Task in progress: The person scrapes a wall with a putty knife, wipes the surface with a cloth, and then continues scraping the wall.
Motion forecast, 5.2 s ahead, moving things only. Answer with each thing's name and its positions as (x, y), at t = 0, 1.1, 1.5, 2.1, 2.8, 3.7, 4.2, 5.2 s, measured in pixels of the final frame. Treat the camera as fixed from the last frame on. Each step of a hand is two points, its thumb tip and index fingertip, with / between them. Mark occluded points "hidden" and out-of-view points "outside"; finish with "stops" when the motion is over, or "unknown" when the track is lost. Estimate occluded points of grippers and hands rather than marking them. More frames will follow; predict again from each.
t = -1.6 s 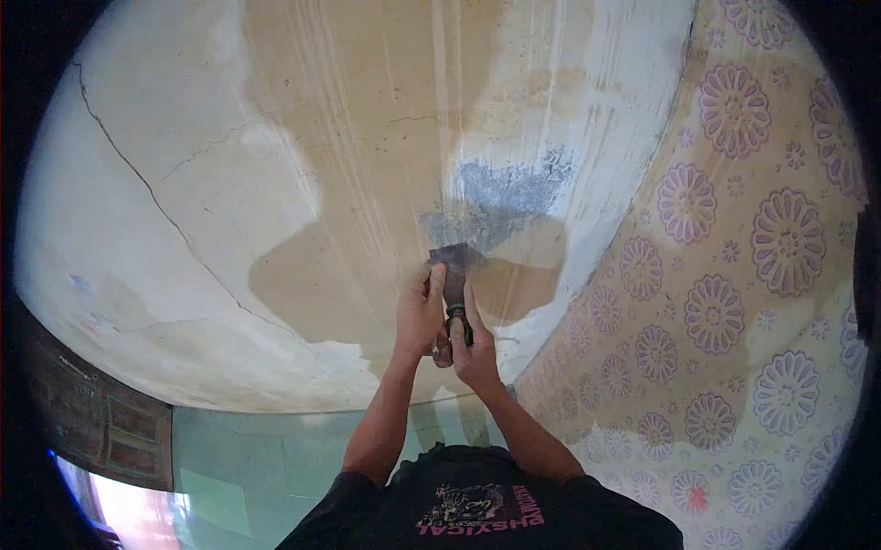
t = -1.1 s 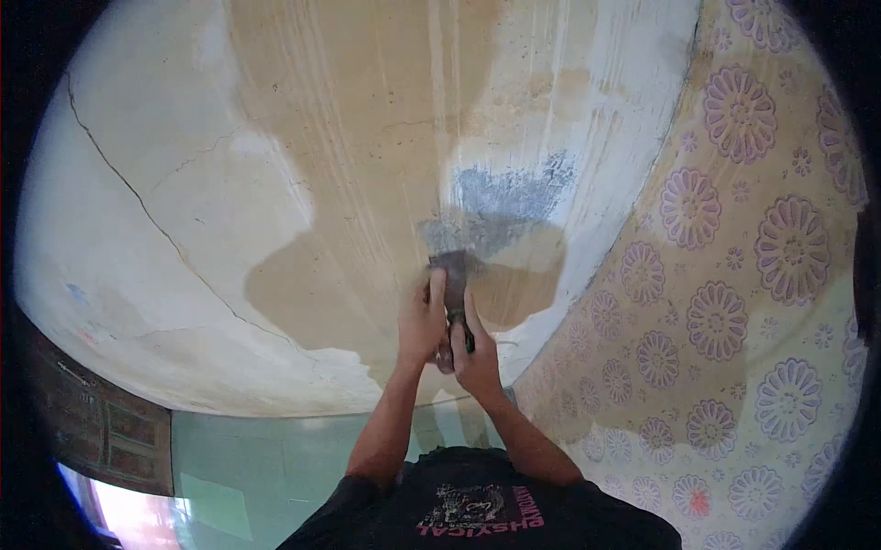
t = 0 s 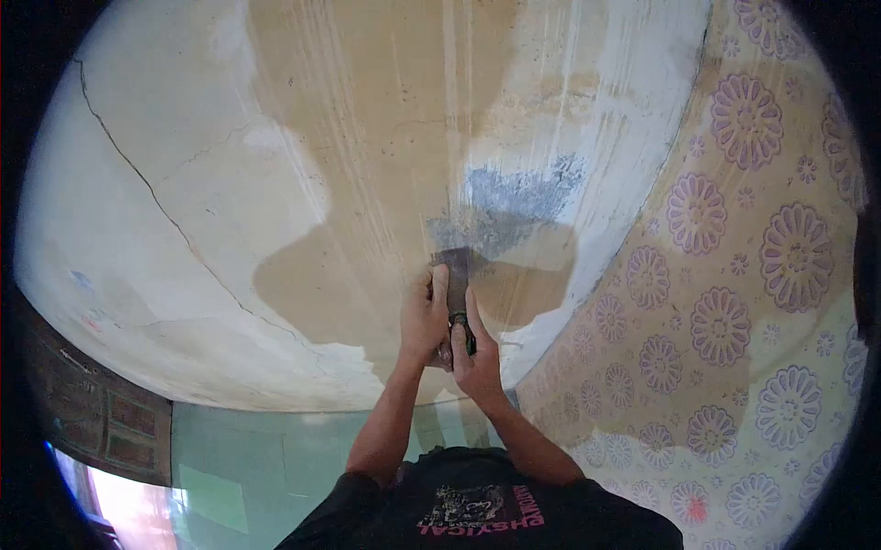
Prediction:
rusty brown trowel: (443, 356) (453, 358) (458, 362) (455, 349) (459, 354) (461, 346) (461, 361) (446, 358)
left hand: (442, 271)/(446, 282) (450, 273)/(456, 283) (451, 278)/(459, 298) (446, 265)/(451, 284) (446, 265)/(459, 283) (439, 259)/(460, 277) (445, 271)/(461, 287) (439, 266)/(454, 279)

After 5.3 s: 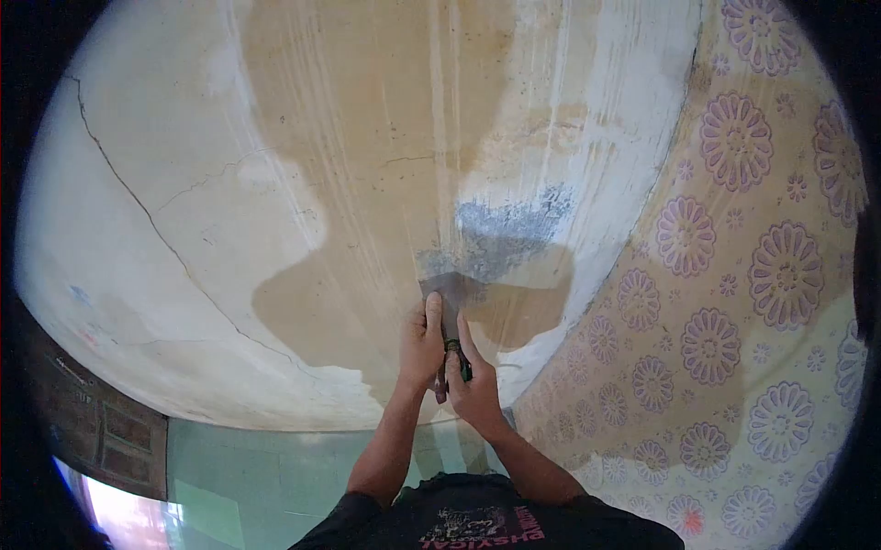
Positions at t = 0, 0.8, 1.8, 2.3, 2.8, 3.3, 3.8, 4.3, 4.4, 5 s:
putty knife with green and black handle: (450, 322) (444, 305) (446, 317) (446, 316) (444, 307) (454, 347) (460, 386) (429, 398) (427, 389) (443, 344)
rusty brown trowel: (439, 386) (433, 372) (432, 381) (429, 381) (424, 377) (433, 418) (435, 450) (406, 465) (403, 456) (423, 417)
left hand: (432, 296)/(448, 310) (430, 278)/(442, 295) (425, 284)/(440, 302) (428, 285)/(441, 305) (428, 286)/(441, 306) (450, 348)/(458, 363) (460, 391)/(460, 400) (422, 412)/(431, 417) (421, 400)/(429, 406) (439, 355)/(442, 363)
right hand: (450, 356)/(464, 317) (443, 342)/(456, 302) (446, 353)/(459, 311) (443, 352)/(460, 310) (445, 343)/(462, 300) (456, 380)/(469, 339) (459, 408)/(455, 400) (433, 417)/(426, 415) (430, 408)/(422, 408) (446, 364)/(439, 372)

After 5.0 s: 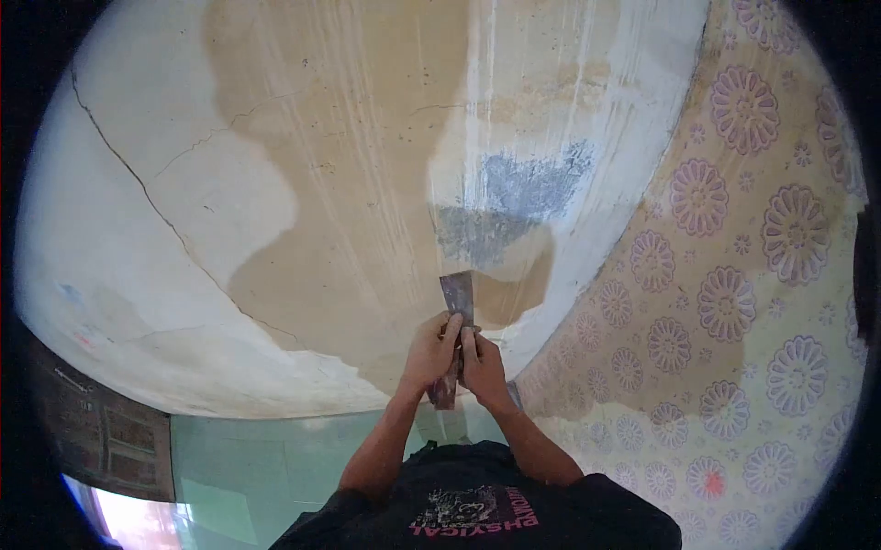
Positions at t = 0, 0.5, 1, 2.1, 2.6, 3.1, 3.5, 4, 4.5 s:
putty knife with green and black handle: (461, 311) (463, 293) (463, 294) (458, 284) (455, 267) (459, 280) (459, 275) (456, 261) (457, 272)
rusty brown trowel: (443, 389) (450, 378) (450, 372) (437, 370) (438, 359) (444, 362) (448, 364) (443, 352) (444, 360)
left hand: (458, 322)/(460, 330) (459, 301)/(457, 314) (457, 293)/(467, 312) (451, 275)/(457, 290) (450, 260)/(462, 280) (452, 268)/(458, 284) (451, 270)/(464, 294) (444, 249)/(450, 273) (446, 259)/(453, 284)
right hand: (466, 331)/(456, 341) (468, 318)/(458, 326) (468, 321)/(459, 320) (459, 311)/(448, 311) (461, 296)/(449, 291) (461, 307)/(449, 315) (465, 306)/(451, 307) (459, 293)/(452, 289) (462, 303)/(452, 297)

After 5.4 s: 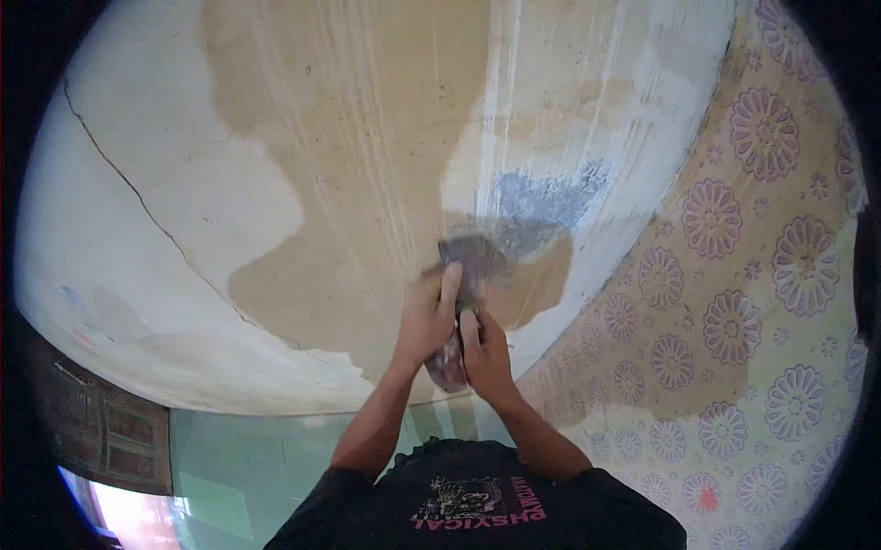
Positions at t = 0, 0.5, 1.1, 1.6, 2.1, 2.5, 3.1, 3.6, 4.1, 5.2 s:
putty knife with green and black handle: (467, 283) (464, 293) (463, 306) (463, 288) (466, 301) (462, 307) (476, 294) (460, 318) stops
rusty brown trowel: (447, 367) (450, 375) (448, 381) (446, 369) (453, 378) (450, 384) (453, 391) (444, 400) (446, 402) (453, 405)
left hand: (455, 270)/(455, 289) (452, 278)/(452, 290) (456, 294)/(459, 313) (451, 272)/(451, 296) (456, 286)/(456, 302) (453, 293)/(457, 309) (463, 304)/(472, 323) (455, 329)/(470, 337) (453, 317)/(464, 333) (457, 318)/(466, 336)
right hand: (464, 314)/(462, 306) (465, 321)/(458, 313) (462, 334)/(455, 328) (460, 321)/(456, 312) (466, 328)/(462, 322) (465, 336)/(458, 330) (479, 331)/(467, 321) (464, 341)/(455, 362) (464, 338)/(454, 343) (468, 338)/(458, 339)

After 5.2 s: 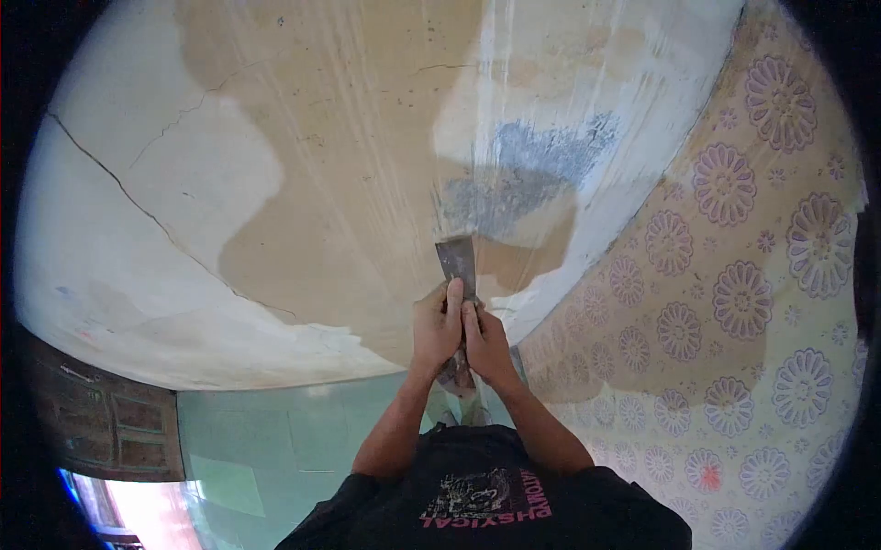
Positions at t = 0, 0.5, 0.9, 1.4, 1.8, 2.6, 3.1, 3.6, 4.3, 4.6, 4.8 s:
putty knife with green and black handle: (463, 278) (464, 266) (463, 292) (453, 262) (444, 253) (449, 259) (449, 244) (450, 248) (449, 254) (450, 245) (451, 234)
rusty brown trowel: (454, 374) (453, 357) (445, 369) (438, 346) (436, 343) (447, 348) (449, 338) (455, 343) (451, 348) (450, 341) (447, 334)
left hand: (456, 281)/(466, 300) (459, 270)/(458, 285) (459, 293)/(459, 299) (441, 263)/(446, 274) (438, 243)/(438, 255) (442, 257)/(443, 273) (441, 247)/(443, 266) (443, 242)/(446, 260) (441, 249)/(446, 265) (442, 237)/(448, 258) (441, 233)/(445, 253)
right hand: (468, 302)/(457, 303) (469, 291)/(462, 289) (464, 322)/(456, 317) (459, 265)/(451, 273) (444, 255)/(442, 266) (450, 264)/(446, 274) (451, 256)/(447, 266) (454, 250)/(451, 264) (449, 260)/(446, 267) (451, 250)/(449, 256) (453, 246)/(448, 255)

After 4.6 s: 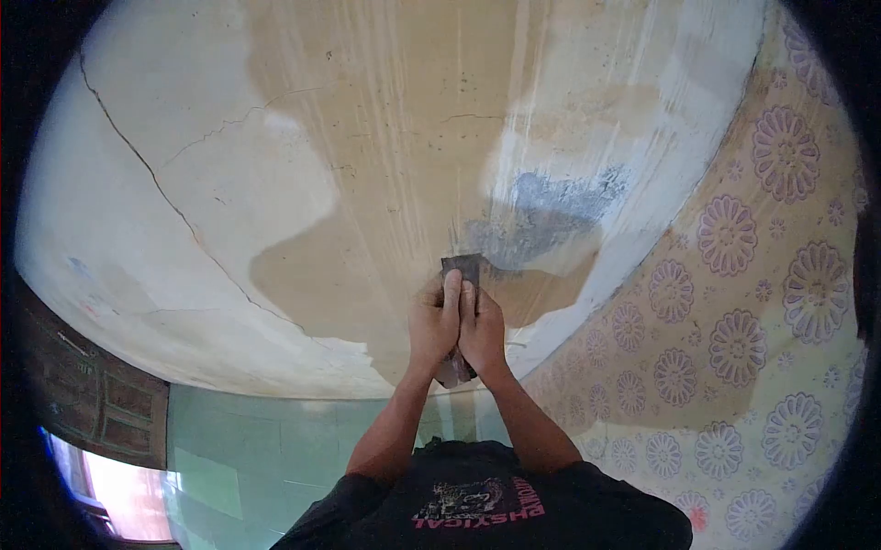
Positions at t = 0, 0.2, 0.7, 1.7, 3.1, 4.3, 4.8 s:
putty knife with green and black handle: (463, 280) (465, 270) (464, 264) (464, 242) (459, 262) (455, 264) (459, 227)
rusty brown trowel: (453, 370) (451, 363) (449, 362) (450, 351) (443, 365) (442, 364) (446, 345)
left hand: (456, 272)/(459, 293) (455, 268)/(457, 287) (457, 251)/(458, 273) (455, 230)/(461, 256) (453, 247)/(451, 268) (449, 255)/(449, 274) (454, 221)/(450, 251)
right hand: (463, 285)/(460, 291) (465, 281)/(459, 289) (467, 269)/(461, 275) (464, 253)/(460, 259) (456, 270)/(454, 280) (456, 271)/(453, 275) (459, 248)/(460, 260)

